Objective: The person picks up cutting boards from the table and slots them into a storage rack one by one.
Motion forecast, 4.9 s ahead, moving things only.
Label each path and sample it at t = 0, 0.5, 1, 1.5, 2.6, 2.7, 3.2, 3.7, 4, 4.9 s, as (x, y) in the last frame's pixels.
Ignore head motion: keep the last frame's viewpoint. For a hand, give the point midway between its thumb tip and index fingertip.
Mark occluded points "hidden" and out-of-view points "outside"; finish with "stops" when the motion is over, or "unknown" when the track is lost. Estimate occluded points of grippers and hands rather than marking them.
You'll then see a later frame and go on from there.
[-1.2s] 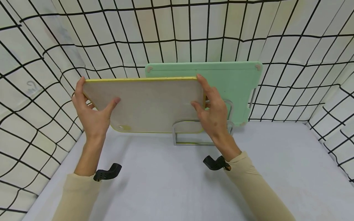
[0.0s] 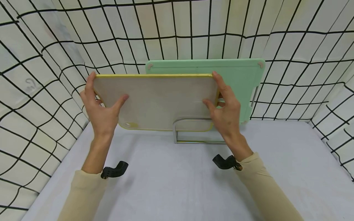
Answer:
gray cutting board with yellow rim: (161, 103) (166, 102) (169, 103) (175, 103) (186, 103) (187, 102) (191, 103) (194, 103) (196, 102) (202, 102)
left hand: (106, 86) (111, 86) (115, 87) (120, 86) (131, 85) (131, 85) (135, 85) (138, 85) (140, 85) (145, 86)
right hand: (201, 88) (208, 88) (212, 88) (217, 89) (229, 89) (230, 90) (235, 90) (238, 90) (240, 90) (247, 89)

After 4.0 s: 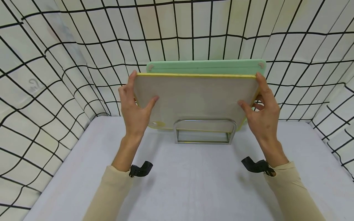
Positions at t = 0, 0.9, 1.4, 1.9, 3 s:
gray cutting board with yellow rim: (197, 103) (203, 102) (206, 103) (206, 102) hidden
left hand: (142, 86) (147, 86) (150, 86) (150, 85) unknown
right hand: (241, 90) (247, 90) (251, 89) (251, 88) unknown

